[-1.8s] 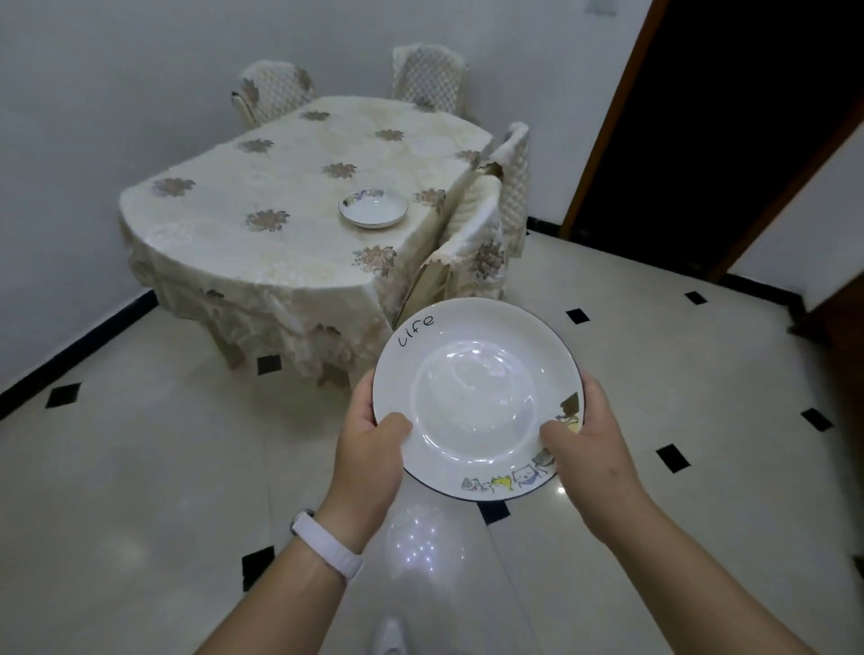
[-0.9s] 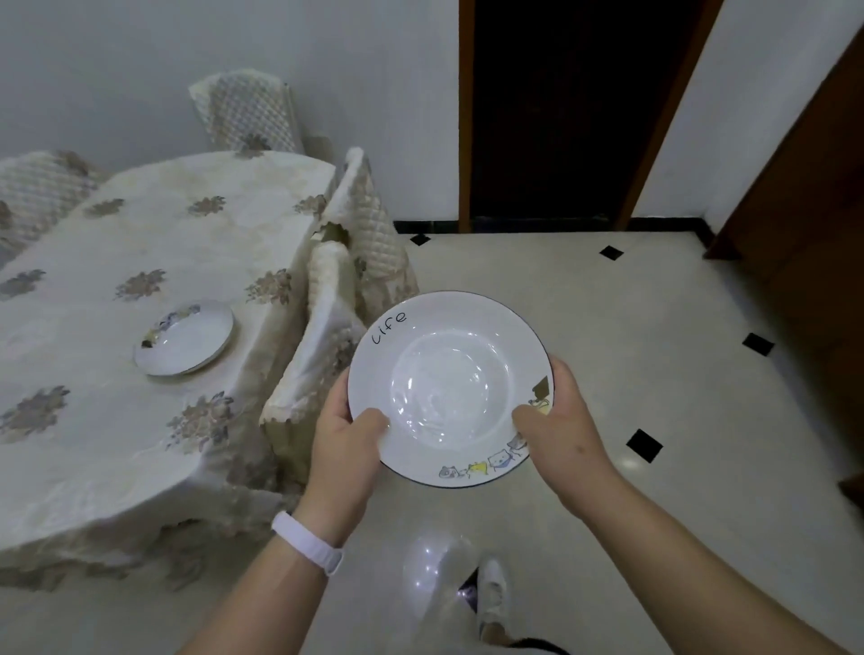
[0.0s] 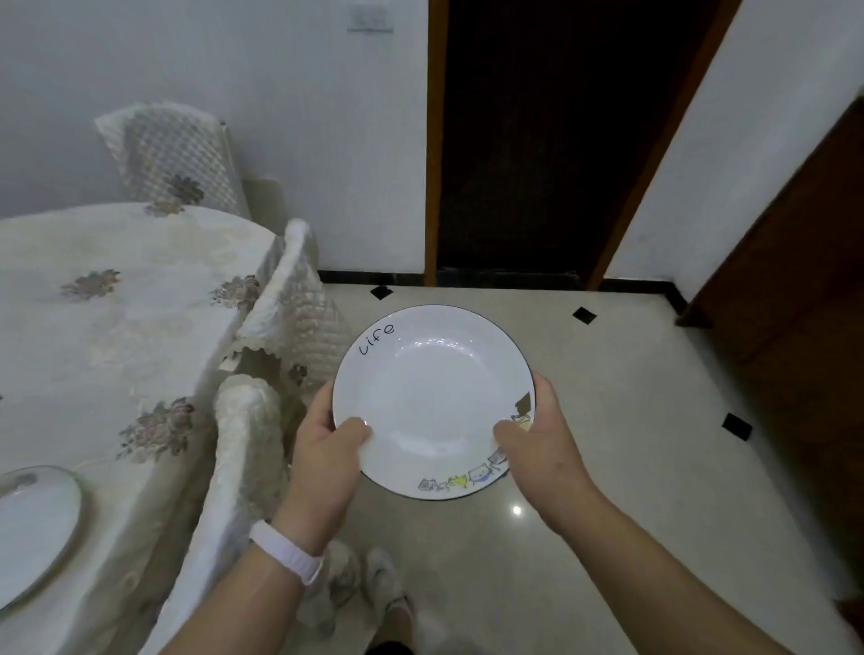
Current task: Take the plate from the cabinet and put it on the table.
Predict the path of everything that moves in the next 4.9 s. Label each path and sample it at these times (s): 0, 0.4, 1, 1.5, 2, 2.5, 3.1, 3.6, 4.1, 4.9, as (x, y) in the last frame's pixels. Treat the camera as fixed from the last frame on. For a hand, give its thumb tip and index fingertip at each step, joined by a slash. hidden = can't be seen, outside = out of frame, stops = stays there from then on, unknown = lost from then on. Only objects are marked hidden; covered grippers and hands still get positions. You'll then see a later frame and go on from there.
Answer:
white plate with 'Life' lettering and yellow cartoon figures: (433, 401) (296, 279) (165, 266) (133, 265) (132, 311) (147, 324) (143, 316) (143, 316) (143, 316) hidden
left hand: (363, 432)/(374, 376) (244, 309)/(240, 265) (127, 312)/(106, 277) (115, 305)/(81, 289) (126, 339)/(98, 332) (146, 349)/(118, 359) (121, 347)/(96, 359) (99, 334)/(67, 337) (109, 434)/(65, 477) outside
right hand: (502, 427)/(501, 370) (354, 291)/(346, 250) (218, 258)/(194, 227) (177, 250)/(151, 232) (171, 291)/(148, 286) (173, 299)/(158, 296) (161, 284)/(154, 285) (121, 278)/(106, 285) (115, 372)/(91, 388) outside

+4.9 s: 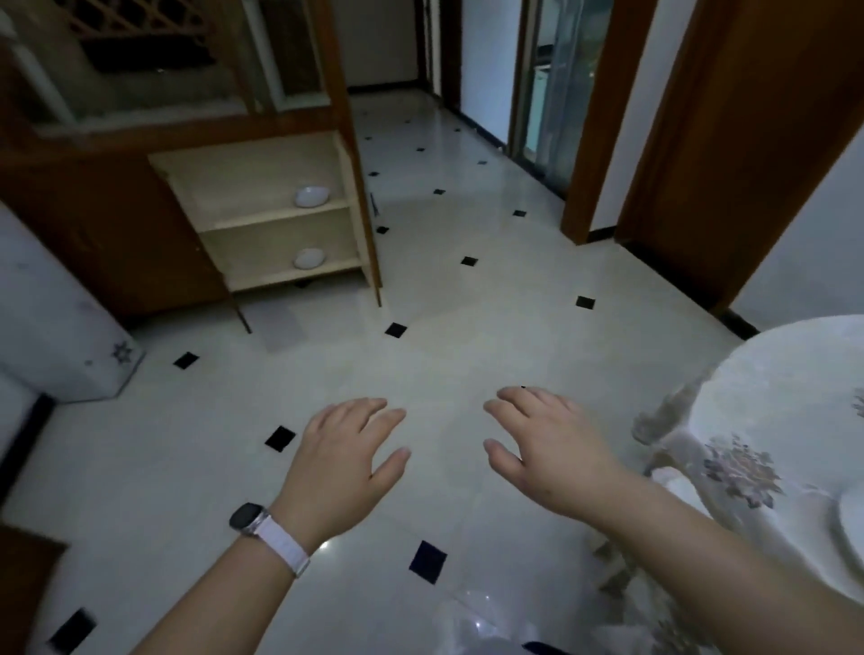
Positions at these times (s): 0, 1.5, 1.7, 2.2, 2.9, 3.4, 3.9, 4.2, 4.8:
left hand: (401, 451)/(396, 420) (267, 215)/(262, 211) (239, 193)/(238, 191) (230, 180)/(231, 179) (249, 149)/(248, 151) (257, 142)/(259, 142) (253, 138)/(258, 140) (262, 152)/(266, 154) (288, 195)/(286, 196)
right hand: (490, 443)/(497, 419) (304, 208)/(304, 202) (273, 189)/(277, 183) (262, 173)/(271, 172) (276, 144)/(284, 151) (279, 142)/(288, 149) (271, 135)/(281, 139) (282, 141)/(291, 147) (314, 185)/(323, 185)

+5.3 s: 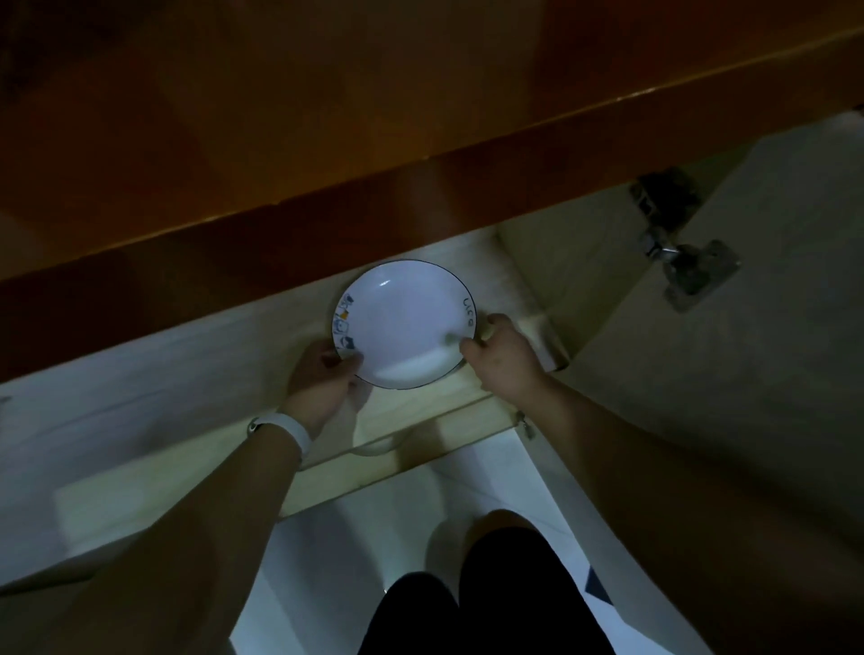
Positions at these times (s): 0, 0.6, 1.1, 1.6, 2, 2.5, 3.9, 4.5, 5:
white plate with 'Life' lettering and colorful cartoon cats: (404, 324) (412, 349) (442, 463) hidden hidden hidden hidden hidden hidden
left hand: (363, 356)/(368, 362) (360, 384)/(359, 369) (356, 542)/(356, 475) unknown
right hand: (461, 338)/(482, 325) (475, 368)/(469, 347) (560, 492)/(534, 455) unknown

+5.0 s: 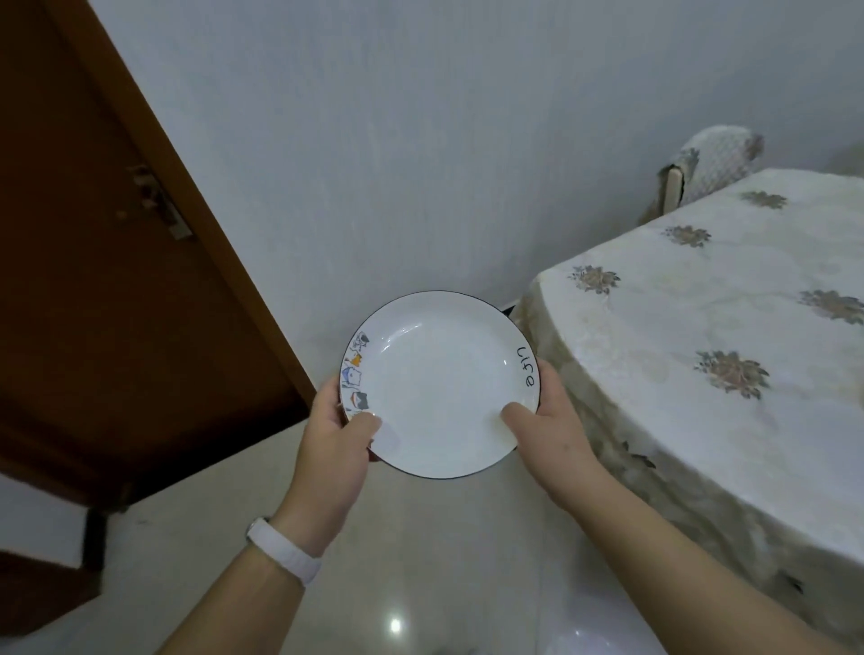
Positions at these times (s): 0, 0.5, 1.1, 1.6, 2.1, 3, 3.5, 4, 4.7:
white plate with 'Life' lettering and colorful cartoon cats: (440, 384) (473, 288) (497, 193) (567, 188) (633, 193) (662, 238) stops
left hand: (372, 422)/(375, 368) (425, 310)/(433, 275) (461, 202)/(473, 174) (532, 191)/(551, 168) (597, 190)/(621, 174) (639, 225)/(663, 224) (636, 233)/(659, 234) (663, 211)/(680, 211) (664, 222)/(695, 231)
right hand: (508, 411)/(505, 359) (520, 311)/(525, 272) (523, 218)/(542, 192) (584, 214)/(606, 196) (643, 218)/(673, 210) (653, 252)/(680, 261) (648, 262)/(671, 270) (666, 250)/(682, 262) (656, 238)/(687, 264)

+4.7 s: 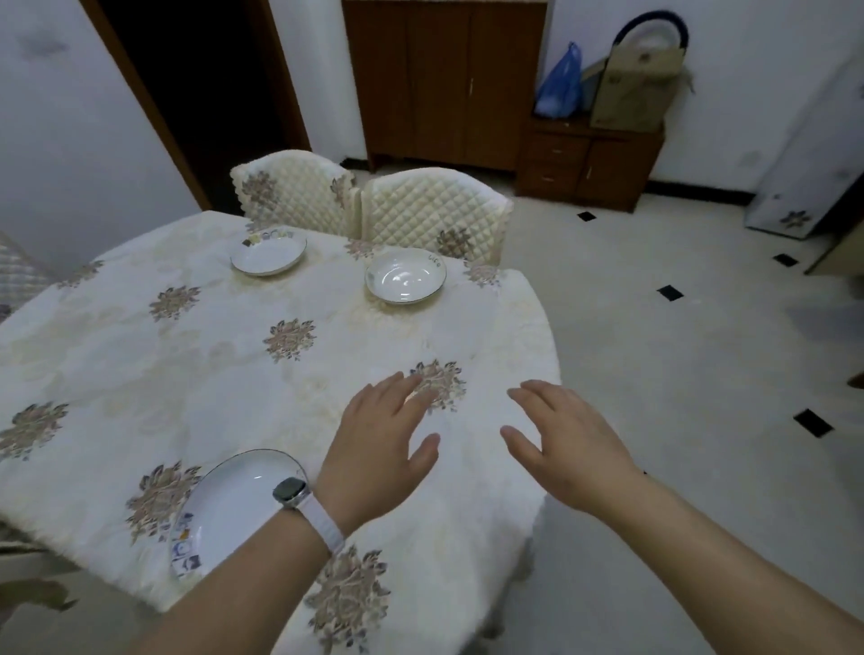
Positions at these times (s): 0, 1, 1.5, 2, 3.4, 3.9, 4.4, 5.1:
left hand: (433, 436)/(429, 395) (824, 334)/(814, 309) (795, 211)/(790, 203) (854, 180)/(850, 174) outside outside outside outside
right hand: (504, 425)/(508, 385) outside outside outside outside outside outside outside

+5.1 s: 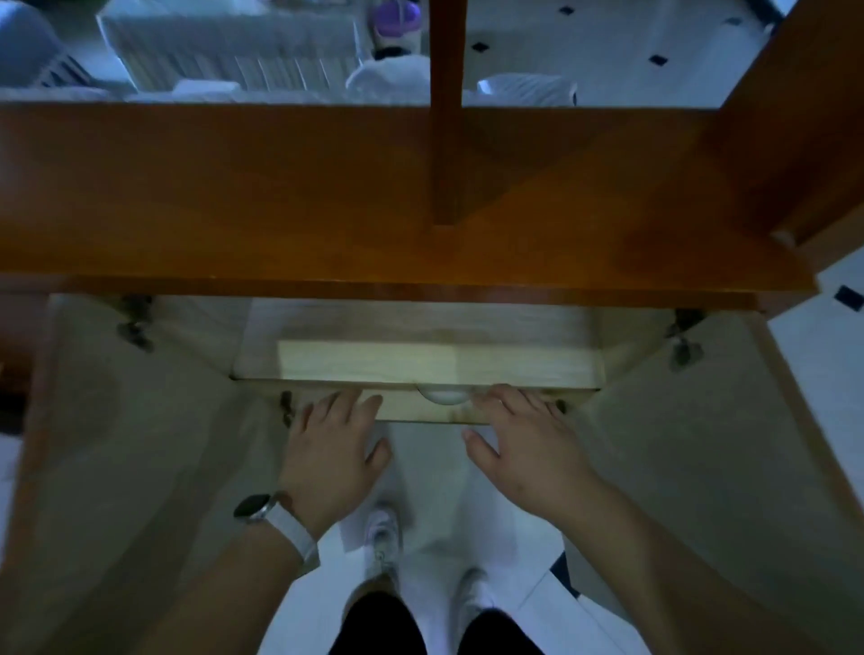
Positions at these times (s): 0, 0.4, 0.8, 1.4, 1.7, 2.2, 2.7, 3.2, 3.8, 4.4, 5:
white plate with yellow and blue cartoon figures: (444, 393) (444, 393) (444, 393) (447, 374) (448, 373) (456, 414) (481, 458) (550, 479) (683, 468) outside hidden
left hand: (383, 442)/(372, 408) (412, 442)/(404, 422) (419, 418)/(408, 402) (429, 385)/(418, 373) (421, 382)/(418, 374) (433, 423)/(425, 411) (438, 473)/(448, 440) (493, 492)/(499, 436) (570, 445)/(602, 382) outside unknown
right hand: (470, 431)/(470, 398) (456, 434)/(462, 421) (466, 420)/(474, 411) (464, 386)/(477, 377) (467, 383)/(475, 379) (481, 424)/(488, 413) (519, 479)/(521, 452) (625, 527)/(615, 476) (793, 561)/(841, 490) unknown

